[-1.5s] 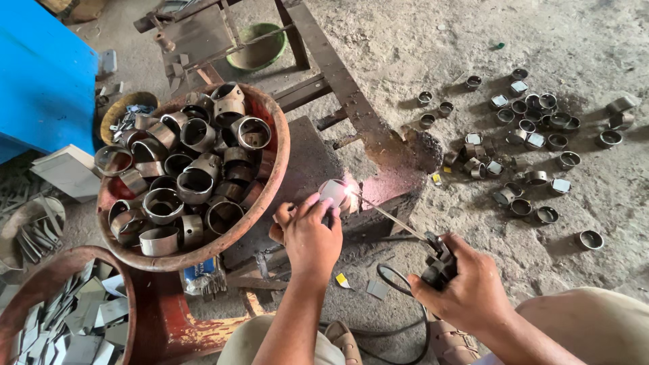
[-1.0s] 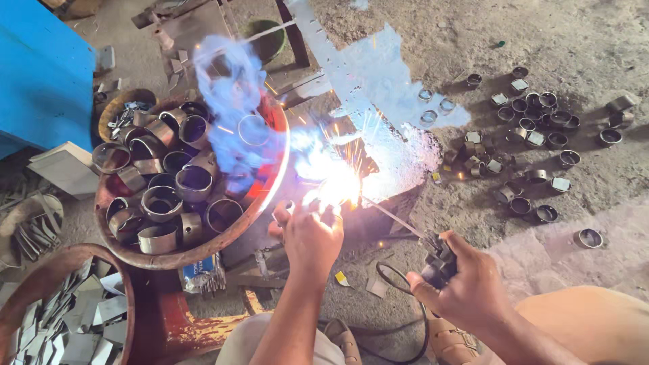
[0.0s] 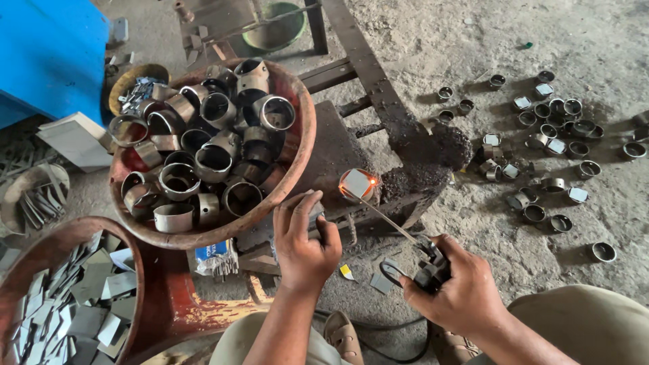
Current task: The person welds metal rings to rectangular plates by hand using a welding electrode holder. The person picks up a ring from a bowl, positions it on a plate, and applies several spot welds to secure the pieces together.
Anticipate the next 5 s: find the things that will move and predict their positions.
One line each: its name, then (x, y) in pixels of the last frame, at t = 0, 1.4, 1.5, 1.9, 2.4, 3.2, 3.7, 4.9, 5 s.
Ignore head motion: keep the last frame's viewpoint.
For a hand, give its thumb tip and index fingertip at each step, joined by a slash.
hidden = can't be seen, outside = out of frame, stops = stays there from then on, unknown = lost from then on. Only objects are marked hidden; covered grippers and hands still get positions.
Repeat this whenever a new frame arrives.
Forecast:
welding electrode holder: (432, 268) (482, 248) (494, 247) (540, 261) (521, 263) (539, 250) (529, 250) (523, 238) (524, 238)
metal ring with square plate: (356, 186) (361, 191) (359, 192) (382, 206) hidden hidden hidden hidden hidden
metal ring: hidden hidden hidden hidden hidden (253, 143) (348, 184) (350, 191) (350, 191)
left hand: (318, 219)/(316, 192) (368, 212)/(361, 156) (359, 207)/(357, 158) (381, 222)/(380, 179) (334, 115)/(324, 115) (259, 150)/(257, 147) (337, 203)/(333, 196) (345, 207)/(334, 196) (329, 208)/(320, 197)
right hand: (408, 283)/(422, 258) (446, 255)/(470, 241) (460, 251)/(482, 237) (499, 262)/(527, 246) (527, 263)/(506, 269) (506, 236)/(526, 237) (496, 246)/(517, 234) (487, 242)/(505, 229) (487, 242)/(507, 229)

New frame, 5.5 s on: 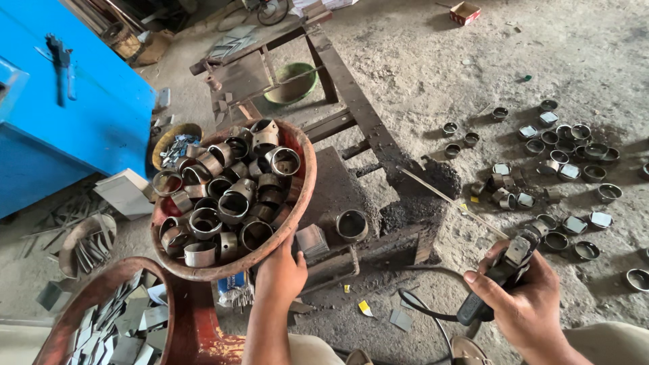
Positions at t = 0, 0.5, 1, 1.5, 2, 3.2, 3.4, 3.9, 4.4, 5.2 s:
welding electrode holder: (506, 272) (501, 273) (493, 276) (477, 279) (459, 287) (451, 285) (454, 284) (433, 290) (423, 292) (418, 290)
square metal plate: (309, 239) (310, 238) (350, 224) stops
left hand: (300, 256)/(290, 224) (309, 253)/(292, 228) (352, 245)/(333, 229) (357, 241)/(337, 226) (355, 239)/(344, 230) (358, 240)/(342, 228) (351, 241)/(340, 233) (338, 247)/(333, 224) (317, 250)/(312, 232) (317, 254)/(303, 242)
right hand: (472, 277)/(489, 263) (469, 278)/(485, 263) (463, 279)/(479, 266) (450, 288)/(469, 275) (431, 302)/(451, 289) (423, 302)/(445, 274) (430, 298)/(450, 290) (411, 308)/(428, 288) (401, 310)/(419, 292) (394, 306)/(415, 292)

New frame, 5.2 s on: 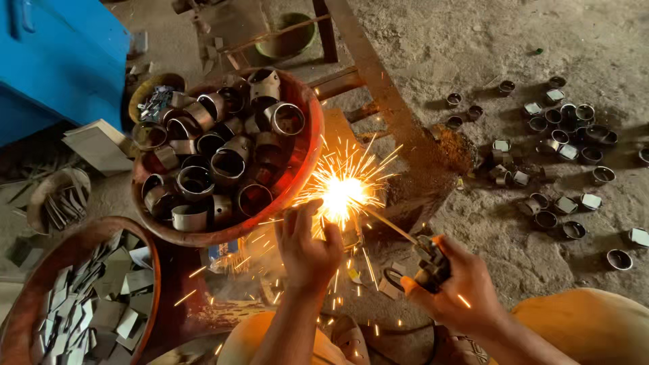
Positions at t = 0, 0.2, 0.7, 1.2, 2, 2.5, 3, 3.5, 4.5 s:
welding electrode holder: (431, 266) (438, 266) (474, 248) (540, 243) (547, 251) (537, 250) (540, 245) (550, 245) (536, 241)
metal ring: (363, 197) (363, 197) (365, 197) (365, 195) (427, 155) hidden hidden hidden hidden
metal ring: hidden hidden hidden hidden hidden (219, 126) (208, 155) (374, 184) (376, 185)
left hand: (328, 225)/(314, 212) (324, 217)/(321, 200) (366, 215)/(355, 173) (368, 208)/(360, 161) (438, 157)/(428, 133) (221, 126)/(224, 131) (233, 154)/(228, 147) (371, 206)/(378, 193) (323, 217)/(308, 186)
right hand: (406, 281)/(428, 267) (412, 280)/(427, 263) (447, 249)/(469, 241) (529, 228)/(540, 216) (546, 222)/(543, 214) (540, 216)/(533, 205) (550, 225)/(540, 213) (547, 219)/(561, 214) (528, 220)/(544, 211)

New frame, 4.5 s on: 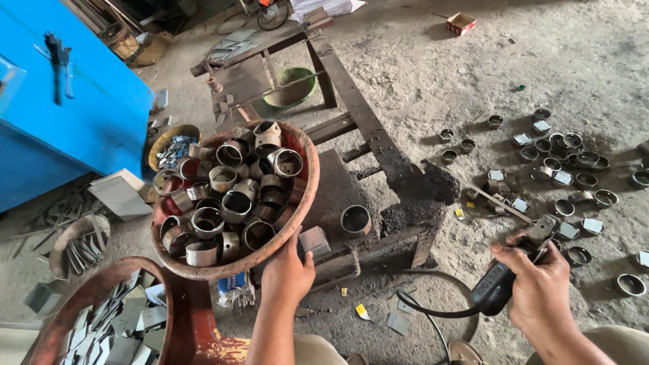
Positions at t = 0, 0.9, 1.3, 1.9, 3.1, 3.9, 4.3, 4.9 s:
welding electrode holder: (510, 270) (473, 278) (467, 281) (455, 290) (446, 283) (421, 288) (413, 286) (416, 287)
square metal plate: (312, 239) (355, 218) (355, 220) (354, 219) hidden (351, 216) hidden hidden
left hand: (309, 254)/(295, 224) (357, 234)/(337, 213) (358, 240)/(334, 216) (357, 235)/(349, 221) (354, 233)/(341, 216) (324, 249)/(321, 231) (317, 253)/(307, 238) (317, 254)/(306, 238)
right hand: (500, 249)/(514, 239) (454, 270)/(466, 263) (444, 281)/(459, 274) (430, 304)/(452, 294) (422, 302)/(438, 265) (402, 305)/(418, 285) (394, 305)/(406, 272) (395, 304)/(416, 279)

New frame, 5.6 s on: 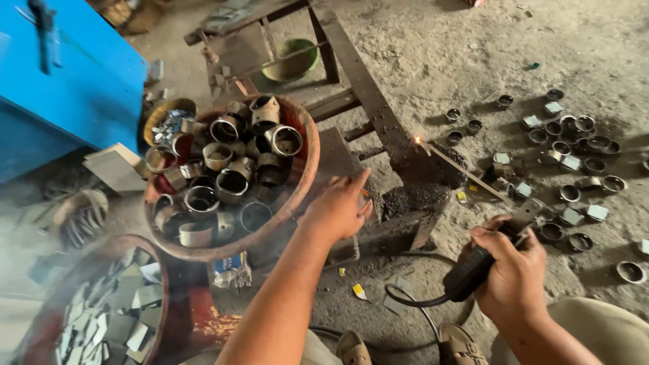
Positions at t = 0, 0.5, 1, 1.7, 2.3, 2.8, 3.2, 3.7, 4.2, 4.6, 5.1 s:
welding electrode holder: (487, 255) (512, 256) (525, 246) (544, 254) (535, 248) (534, 248) (525, 247) (523, 248) (522, 250) (520, 248) (481, 262)
metal ring: (361, 205) (399, 236) hidden hidden hidden hidden hidden hidden hidden hidden hidden
metal ring: hidden hidden hidden (221, 187) (360, 207) stops
square metal plate: hidden (306, 225) (306, 225) (306, 225) (306, 225) (306, 225) (306, 225) (310, 223) (307, 224) (313, 223) (359, 200)
left hand: (368, 208)/(364, 168) (396, 259)/(409, 218) (257, 186)/(256, 166) (240, 187)/(238, 181) (348, 223)/(349, 215) (350, 230)/(352, 219) (355, 237)/(353, 219) (310, 237)/(293, 205) (304, 241)/(292, 216) (315, 235)/(301, 218) (357, 218)/(344, 202)
right hand: (482, 234)/(491, 225) (514, 233)/(526, 224) (528, 228)/(538, 219) (543, 235)/(552, 227) (530, 224)/(548, 219) (528, 226)/(545, 220) (519, 227)/(538, 219) (519, 226)/(534, 218) (517, 227)/(532, 219) (511, 230)/(526, 221) (459, 261)/(475, 253)

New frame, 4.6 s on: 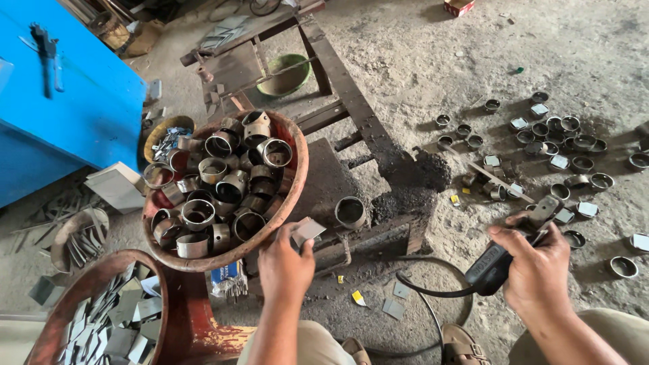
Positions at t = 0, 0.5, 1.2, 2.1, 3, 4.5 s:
welding electrode holder: (509, 249) (472, 265) (449, 274) (442, 278) (442, 278) (401, 281)
square metal plate: (307, 231) (351, 207) (349, 210) (350, 211) (351, 209) hidden
left hand: (310, 243)/(297, 227) (351, 224)/(338, 210) (353, 232)/(340, 217) (351, 231)/(344, 222) (350, 228)/(344, 224) (306, 250)/(303, 234)
right hand: (499, 231)/(513, 222) (450, 264)/(467, 256) (425, 291)/(446, 281) (418, 291)/(440, 278) (415, 289)/(438, 270) (379, 297)/(399, 266)

